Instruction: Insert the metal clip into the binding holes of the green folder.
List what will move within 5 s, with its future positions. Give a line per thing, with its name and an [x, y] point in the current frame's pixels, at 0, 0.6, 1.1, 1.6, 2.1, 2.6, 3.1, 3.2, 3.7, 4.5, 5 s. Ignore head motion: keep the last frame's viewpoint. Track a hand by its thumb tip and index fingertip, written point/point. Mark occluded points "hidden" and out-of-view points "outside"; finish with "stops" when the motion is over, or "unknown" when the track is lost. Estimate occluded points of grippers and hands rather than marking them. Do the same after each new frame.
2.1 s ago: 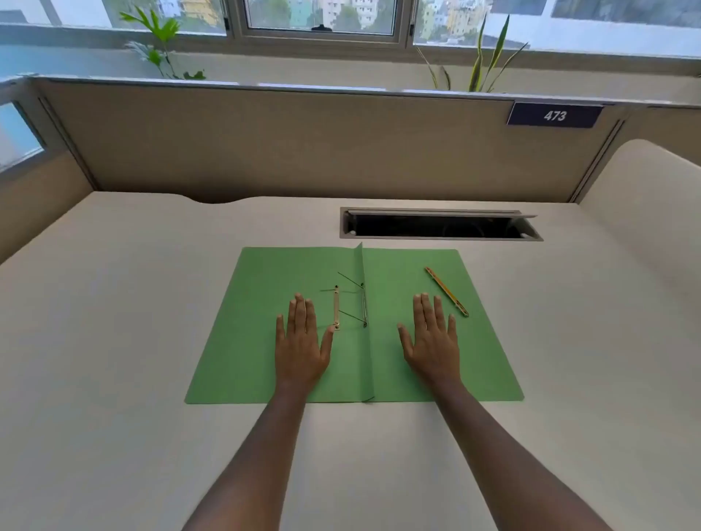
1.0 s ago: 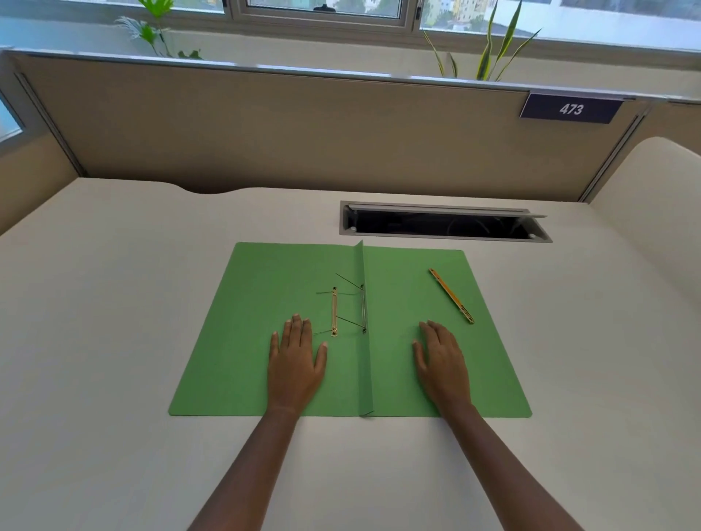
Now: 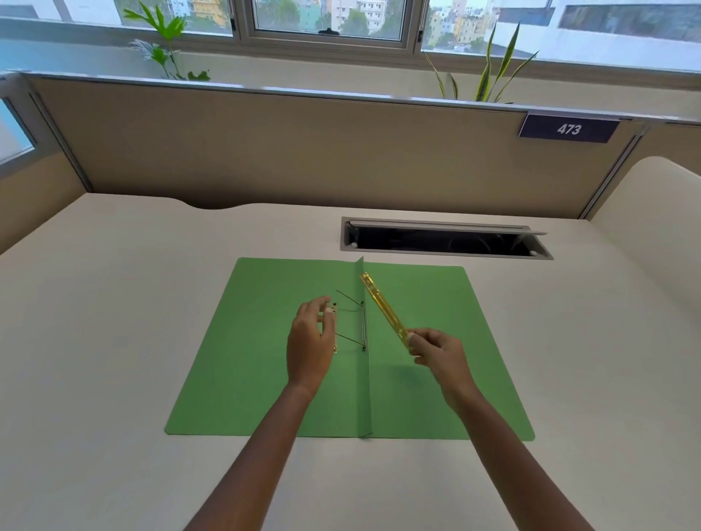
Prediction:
gold metal clip bar: [387, 311] [368, 325] [360, 312] [360, 318] [361, 314] [357, 315] [360, 324] [359, 326] [365, 331] [368, 334] [370, 335]
left hand: [325, 307]/[325, 296] [316, 291]/[320, 291] [338, 286]/[353, 293] [343, 295]/[355, 295] [350, 341]/[355, 334] [354, 331]/[359, 329] [345, 330]/[348, 311] [350, 333]/[360, 314] [362, 340]/[372, 323] [361, 343]/[367, 327] [357, 338]/[369, 331]
right hand: [410, 337]/[402, 335] [376, 337]/[371, 340] [368, 323]/[365, 326] [366, 325]/[365, 324] [365, 322]/[367, 328] [357, 319]/[359, 326] [359, 335]/[362, 333] [356, 336]/[363, 334] [378, 324]/[378, 324] [375, 307]/[375, 303] [365, 301]/[364, 301]

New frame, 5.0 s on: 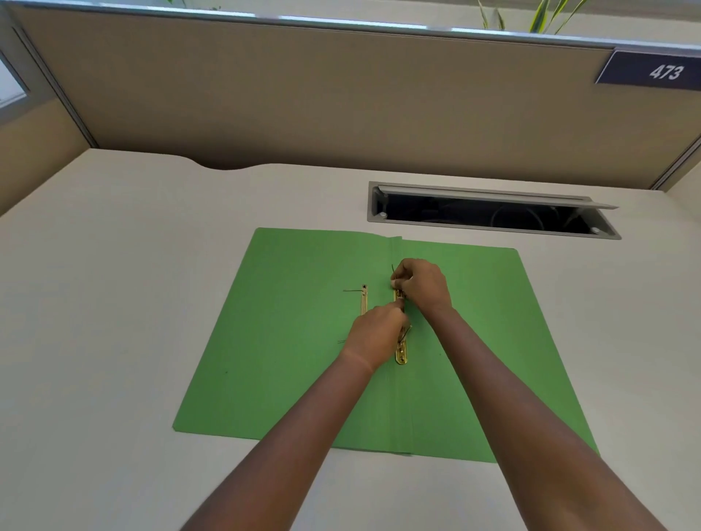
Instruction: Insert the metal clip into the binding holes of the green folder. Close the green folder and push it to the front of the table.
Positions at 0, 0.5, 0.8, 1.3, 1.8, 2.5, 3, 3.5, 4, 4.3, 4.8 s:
green paper folder: [391, 337] [391, 337] [391, 337] [391, 337] [391, 337] [391, 337] [391, 337] [390, 346] [427, 348] [480, 326] [481, 340]
left hand: [387, 326]/[399, 318] [390, 327]/[404, 319] [399, 332]/[405, 318] [400, 335]/[404, 316] [396, 331]/[402, 306] [368, 321]/[376, 309] [260, 321]/[214, 316] [209, 299]/[199, 299] [369, 202]/[397, 216] [445, 307]/[442, 309] [416, 346]/[400, 339]
right hand: [396, 282]/[395, 281] [411, 270]/[417, 264] [417, 325]/[409, 319] [408, 358]/[408, 352] [409, 363]/[397, 354] [435, 389]/[436, 380] [426, 389]/[433, 353] [427, 389]/[435, 353] [497, 320]/[479, 309] [637, 263]/[564, 290] [551, 384]/[576, 352]

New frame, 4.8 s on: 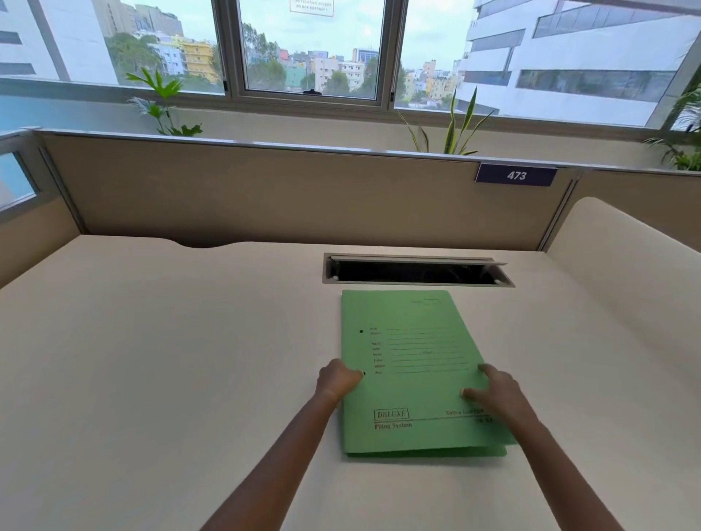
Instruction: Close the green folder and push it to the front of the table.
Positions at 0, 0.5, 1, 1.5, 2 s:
green paper folder: [416, 370] [412, 354] [372, 308] [299, 273] [279, 277]
left hand: [360, 373]/[350, 372] [353, 348]/[366, 345] [300, 314]/[312, 310] [231, 297]/[232, 294] [222, 292]/[218, 291]
right hand: [461, 392]/[479, 368] [464, 384]/[487, 369] [428, 346]/[430, 343] [342, 300]/[348, 297] [317, 296]/[324, 296]

